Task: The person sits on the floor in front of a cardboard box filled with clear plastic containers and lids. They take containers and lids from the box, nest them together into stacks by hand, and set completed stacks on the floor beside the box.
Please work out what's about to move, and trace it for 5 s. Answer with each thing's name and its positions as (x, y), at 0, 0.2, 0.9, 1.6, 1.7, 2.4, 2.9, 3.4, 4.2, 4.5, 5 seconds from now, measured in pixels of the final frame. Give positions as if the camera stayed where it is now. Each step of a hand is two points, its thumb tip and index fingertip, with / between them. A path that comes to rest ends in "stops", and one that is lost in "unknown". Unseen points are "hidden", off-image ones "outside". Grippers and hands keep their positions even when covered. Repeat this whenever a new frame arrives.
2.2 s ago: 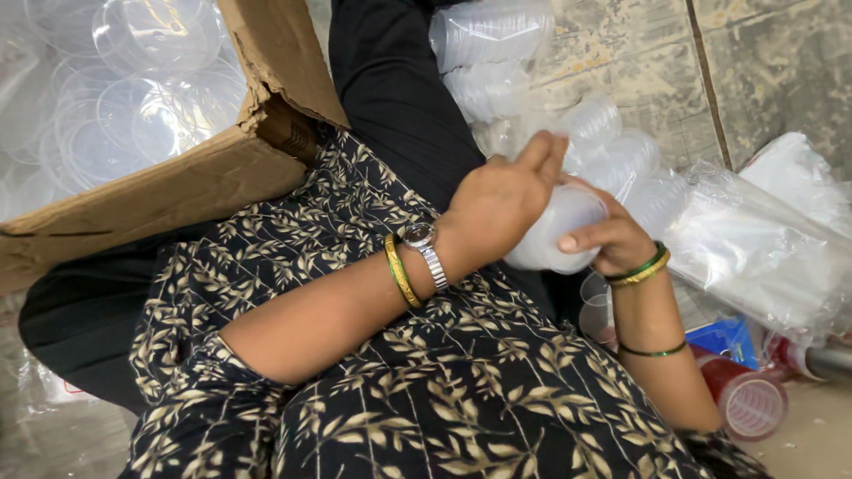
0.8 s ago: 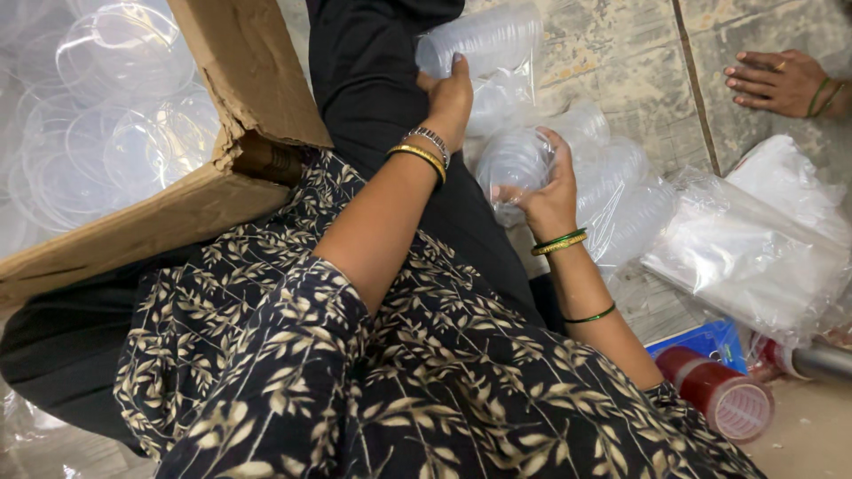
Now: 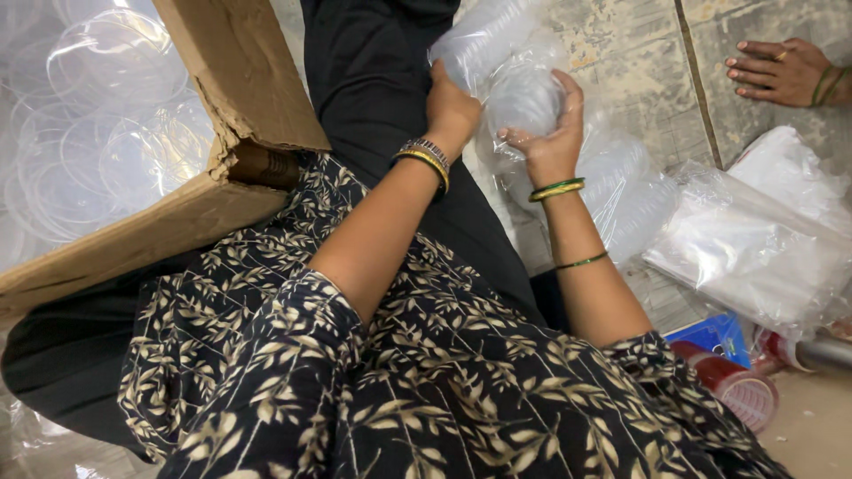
stack of clear plastic lids: (524, 104) (524, 96) (521, 60) (493, 64) (493, 64) (493, 64) hidden hidden hidden hidden hidden
clear plastic bag of stacked lids: (490, 56) (491, 56) (494, 47) (483, 48) (476, 42) (460, 52) (227, 129) stops
stack of clear plastic lids: hidden hidden hidden hidden hidden hidden hidden hidden (53, 89) (33, 89) (35, 70)
left hand: (472, 93)/(432, 46) (469, 99)/(432, 52) (505, 156)/(508, 145) (518, 220)/(524, 212) (513, 219)/(523, 211) (461, 217)/(468, 181) (345, 228)/(360, 223) outside (41, 121)/(53, 104) (21, 128)/(3, 85) (25, 104)/outside
right hand: (498, 135)/(547, 71) (503, 124)/(548, 60) (475, 105)/(572, 39) (454, 120)/(472, 120) (447, 96)/(463, 101) (476, 141)/(479, 115) (284, 46)/(283, 49) outside (117, 2)/outside (122, 3)/outside outside

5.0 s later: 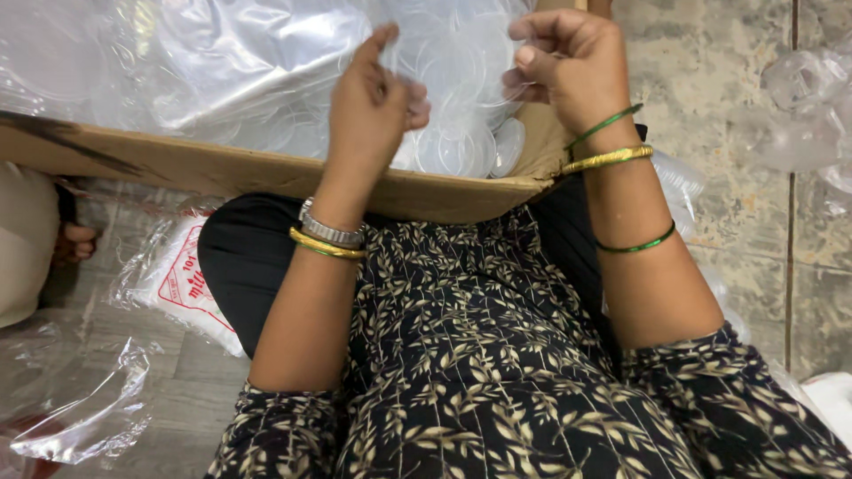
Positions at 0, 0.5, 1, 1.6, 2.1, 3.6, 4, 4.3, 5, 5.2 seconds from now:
stack of clear plastic lids: (423, 67) (396, 63) (379, 62) (369, 70) (387, 168) (361, 189) (353, 202) (365, 210) (375, 213) (378, 212)
left hand: (402, 80)/(391, 21) (400, 63)/(371, 30) (387, 62)/(356, 33) (375, 72)/(339, 35) (366, 174)/(349, 140) (356, 201)/(342, 159) (350, 216)/(353, 173) (361, 222)/(362, 177) (378, 222)/(367, 175) (383, 226)/(364, 171)
right hand: (522, 50)/(516, 35) (468, 50)/(461, 50) (516, 155)/(512, 130) (465, 153)/(443, 132) (442, 119)/(421, 85) (383, 136)/(366, 132) (474, 93)/(469, 59) unknown

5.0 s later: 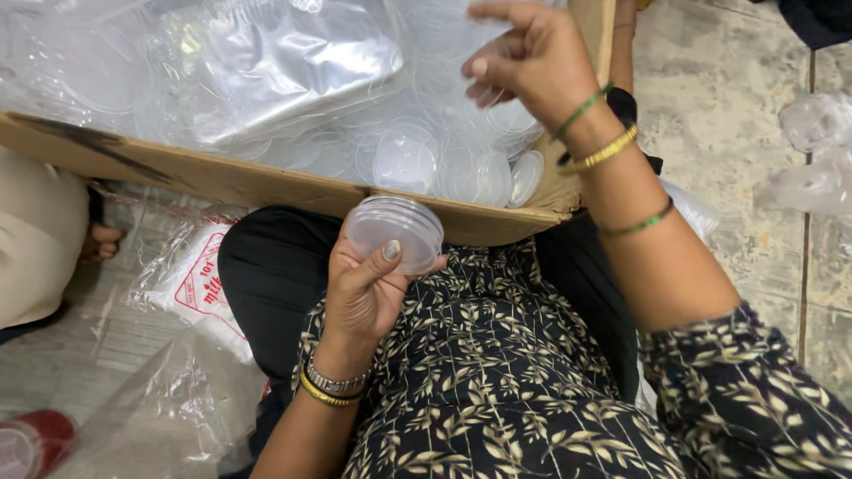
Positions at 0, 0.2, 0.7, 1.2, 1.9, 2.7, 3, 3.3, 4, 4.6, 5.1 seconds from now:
stack of clear plastic lids: (394, 234) (398, 234) (370, 238) (387, 249) (418, 246) (421, 247) (428, 250) (436, 242) (424, 245) (445, 257) (403, 231)
left hand: (397, 244)/(388, 197) (403, 248)/(386, 193) (373, 255)/(379, 212) (392, 262)/(392, 217) (425, 261)/(421, 211) (426, 270)/(428, 214) (434, 273)/(433, 218) (445, 265)/(435, 205) (428, 269)/(427, 215) (452, 291)/(442, 231) (417, 259)/(374, 188)
right hand: (473, 69)/(465, 15) (441, 181)/(419, 154) (446, 59)/(448, 45) (447, 129)/(457, 106) (545, 64)/(575, 57) (511, 135)/(495, 104) (518, 113)/(512, 105) (504, 128)/(490, 112) (498, 158)/(495, 136) (520, 178)/(531, 137) (466, 199)/(438, 137)

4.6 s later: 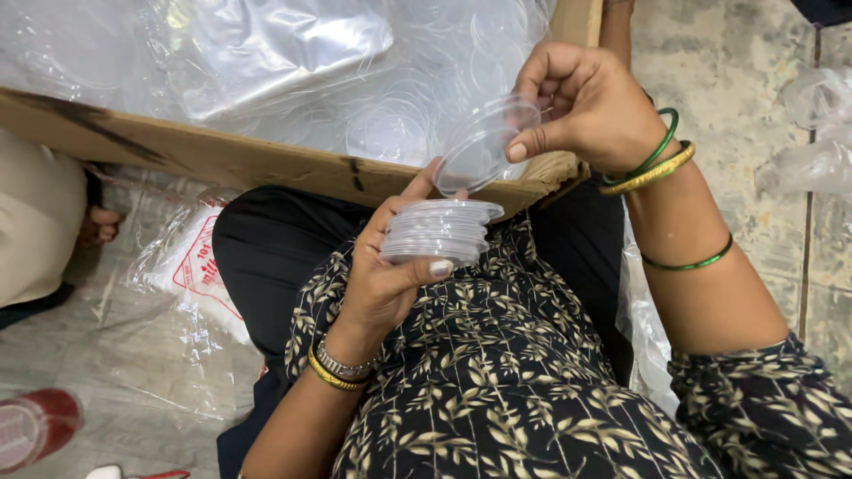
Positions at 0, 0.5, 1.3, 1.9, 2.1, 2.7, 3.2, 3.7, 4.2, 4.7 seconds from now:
stack of clear plastic lids: (437, 232) (394, 206) (377, 209) (386, 210) (390, 214) (388, 214) (391, 216) (396, 216) (397, 222) (376, 220)
left hand: (443, 266)/(434, 206) (409, 233)/(365, 163) (373, 241)/(381, 189) (382, 241)/(387, 187) (386, 248)/(386, 191) (387, 247)/(387, 191) (389, 248)/(391, 191) (392, 246)/(395, 193) (398, 261)/(380, 184) (372, 258)/(360, 182)
right hand: (514, 152)/(526, 108) (456, 170)/(427, 106) (480, 155)/(465, 116) (496, 145)/(469, 120) (496, 147)/(477, 125) (500, 154)/(478, 132) (507, 164)/(495, 136) (561, 146)/(492, 96) (456, 125)/(454, 140) (398, 179)/(396, 181)

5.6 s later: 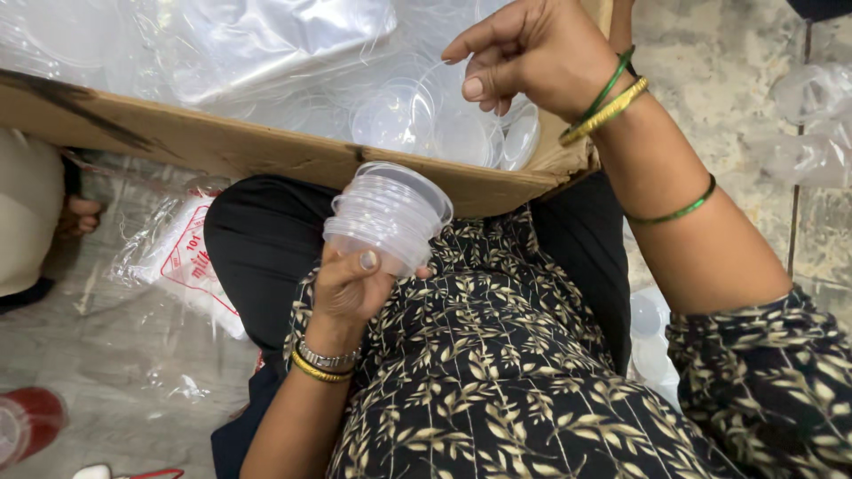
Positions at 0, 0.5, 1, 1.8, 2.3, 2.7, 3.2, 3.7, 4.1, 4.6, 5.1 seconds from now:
stack of clear plastic lids: (387, 220) (373, 218) (379, 210) (342, 208) (347, 207) (358, 215) (347, 210) (344, 206) (378, 206) (585, 258) (742, 366)
left hand: (372, 259)/(382, 188) (355, 259)/(375, 197) (366, 249)/(378, 181) (328, 254)/(346, 181) (335, 251)/(353, 184) (342, 261)/(358, 186) (319, 260)/(346, 199) (322, 257)/(346, 182) (361, 250)/(376, 186) (570, 307)/(571, 208) (644, 305)/(650, 288)
right hand: (474, 88)/(460, 57) (478, 147)/(454, 114) (460, 104)/(439, 65) (405, 125)/(418, 97) (453, 69)/(452, 55) (401, 127)/(369, 91) (381, 106)/(397, 83) (411, 133)/(365, 87) (490, 76)/(485, 41) (547, 291)/(642, 224) (718, 398)/(775, 352)

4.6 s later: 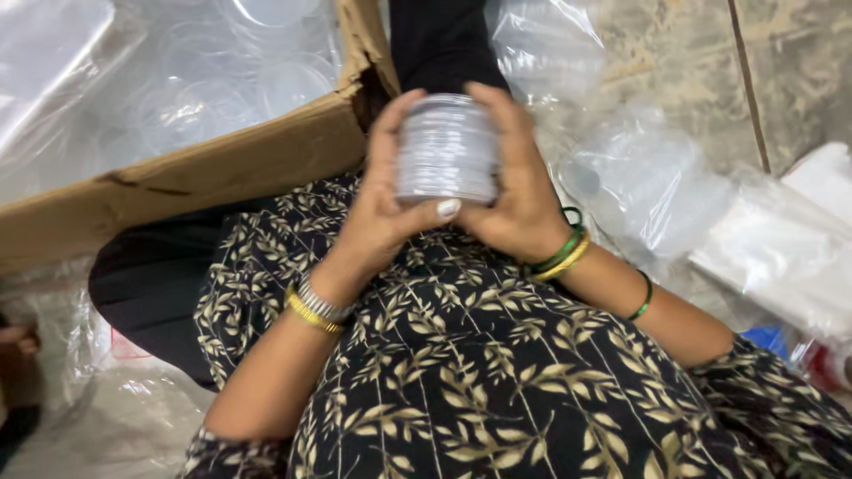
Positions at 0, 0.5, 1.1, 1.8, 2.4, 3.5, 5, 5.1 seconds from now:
clear plastic bag of stacked lids: (549, 51) (549, 51) (557, 58) (563, 40) (570, 14) (453, 62) stops
stack of clear plastic lids: (447, 150) (671, 179) (584, 160) (553, 93) (547, 74) hidden hidden hidden
left hand: (446, 212)/(414, 103) (551, 165)/(557, 142) (545, 171)/(592, 129) (563, 201)/(639, 161) (566, 198)/(608, 169) (137, 150)/(124, 127) (74, 8)/outside (80, 19)/outside
right hand: (438, 202)/(478, 82) (654, 225)/(704, 146) (558, 190)/(592, 130) (535, 105)/(598, 65) (516, 98)/(571, 47) (315, 58)/(285, 71) outside outside

